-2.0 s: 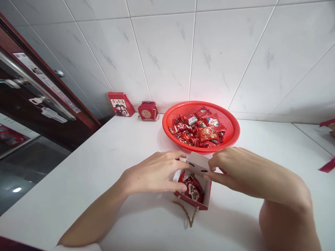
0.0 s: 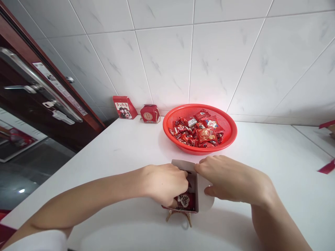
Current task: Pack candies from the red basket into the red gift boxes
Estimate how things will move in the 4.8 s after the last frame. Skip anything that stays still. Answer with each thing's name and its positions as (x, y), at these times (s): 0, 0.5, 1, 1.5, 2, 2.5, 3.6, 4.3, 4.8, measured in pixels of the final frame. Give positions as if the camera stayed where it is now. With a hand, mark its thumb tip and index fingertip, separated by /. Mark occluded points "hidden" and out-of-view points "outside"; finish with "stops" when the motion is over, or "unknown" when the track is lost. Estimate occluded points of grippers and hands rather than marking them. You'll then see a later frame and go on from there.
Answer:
red gift box with rope handle: (186, 192) (184, 196) (182, 201) (189, 197) (187, 191) (186, 190) (185, 189) stops
small red wrapped candy: hidden (186, 170) (185, 173) (196, 166) (186, 130) (188, 123) hidden hidden hidden
shiny red and gold candy packet: hidden hidden hidden hidden hidden hidden hidden (208, 125) (203, 120)
left hand: (174, 203)/(172, 200) (175, 208)/(187, 183) (173, 232)/(189, 179) (185, 225)/(197, 172) (186, 134)/(190, 127) (188, 129)/(194, 126) (202, 132)/(202, 126) (195, 123)/(193, 129) (203, 130)/(204, 127)
right hand: (215, 184)/(211, 189) (210, 196)/(204, 188) (212, 199)/(204, 191) (216, 198)/(213, 194) (211, 199)/(205, 185) (206, 203)/(203, 192) (198, 203)/(202, 195) (196, 198)/(198, 193) (193, 198)/(196, 192)

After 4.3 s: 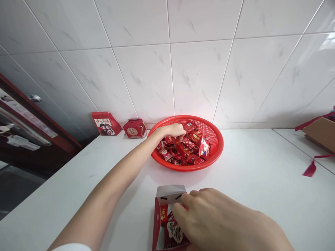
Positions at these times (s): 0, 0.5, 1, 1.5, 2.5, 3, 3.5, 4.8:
red gift box with rope handle: (170, 222) (170, 221) (171, 226) (171, 226) (171, 233) (173, 231) (172, 238) (179, 215)
shiny red and gold candy packet: (196, 137) (189, 134) (181, 130) (171, 153) (170, 204) (178, 211) hidden (180, 205)
left hand: (182, 136)/(181, 143) (192, 143)/(193, 139) (177, 125)/(190, 132) (184, 160)/(181, 162) (151, 209)/(158, 195) (167, 232)/(171, 215) outside/(177, 212) (177, 220)/(176, 178)
right hand: (185, 236)/(187, 227) (182, 235)/(185, 226) (184, 195)/(184, 195) (179, 150)/(193, 154) (171, 204)/(168, 208) (182, 198)/(180, 220) (181, 220)/(185, 241) (200, 197)/(190, 195)

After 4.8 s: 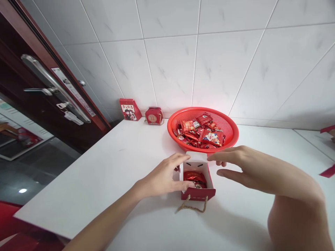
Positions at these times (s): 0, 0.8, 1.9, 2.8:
red gift box with rope handle: (197, 181) (195, 190) (195, 184) (211, 183)
left hand: (194, 185)/(193, 157) (180, 177)/(188, 168) (193, 166)/(194, 168) (206, 172)/(208, 161)
right hand: (217, 169)/(207, 168) (212, 206)/(213, 178) (207, 198)/(203, 181) (208, 190)/(213, 175)

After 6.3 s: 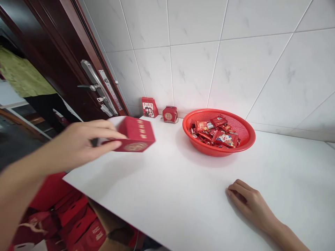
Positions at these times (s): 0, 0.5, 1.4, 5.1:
right hand: (228, 188)/(229, 197) (236, 184)/(231, 177) (213, 171)/(209, 168) (229, 111)/(231, 109)

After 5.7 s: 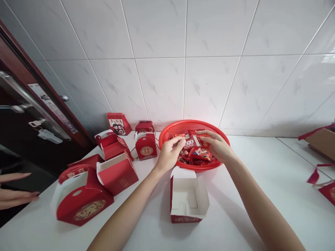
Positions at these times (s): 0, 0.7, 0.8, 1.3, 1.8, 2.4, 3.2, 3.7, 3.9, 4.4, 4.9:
bunch of red, white and orange candy packets: (191, 141) (188, 141) (188, 141) (187, 141) (189, 142) (184, 141) (178, 135) (176, 134) (177, 134) (177, 134) (179, 135)
left hand: (188, 139)/(189, 141) (184, 139)/(183, 139) (183, 140)/(183, 138) (185, 142)/(185, 138) (186, 143)/(186, 138) (191, 145)/(191, 143) (179, 134)/(175, 137) (176, 133)/(173, 135) (176, 133)/(173, 135) (176, 133)/(173, 135) (179, 135)/(175, 138)
right hand: (198, 136)/(197, 134) (203, 144)/(198, 141) (204, 147)/(197, 140) (202, 148)/(197, 138) (197, 144)/(200, 138) (189, 143)/(188, 142) (200, 159)/(208, 155) (205, 148)/(210, 144) (195, 143)/(201, 140) (193, 130)/(200, 133) (193, 135)/(195, 137)

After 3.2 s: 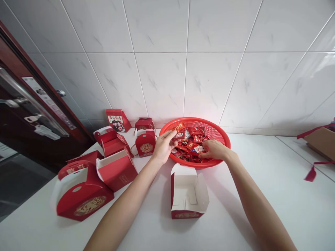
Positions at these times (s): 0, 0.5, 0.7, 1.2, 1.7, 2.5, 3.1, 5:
bunch of red, white and orange candy packets: (179, 132) (177, 131) (178, 131) (178, 131) (180, 132) (184, 134) (184, 134) (186, 139)
red candy packet with white pattern: hidden hidden hidden hidden hidden (197, 131) (199, 130) (191, 135)
left hand: (180, 131)/(176, 134) (177, 131)/(174, 132) (177, 131)/(174, 133) (177, 130)/(173, 132) (180, 132)/(176, 135) (182, 133)/(178, 135) (183, 135)/(177, 138) (189, 137)/(185, 137)
right hand: (200, 157)/(209, 152) (206, 146)/(210, 142) (195, 141)/(201, 137) (194, 128)/(200, 130) (193, 132)/(196, 134) (198, 150)/(193, 146) (200, 128)/(200, 128) unknown

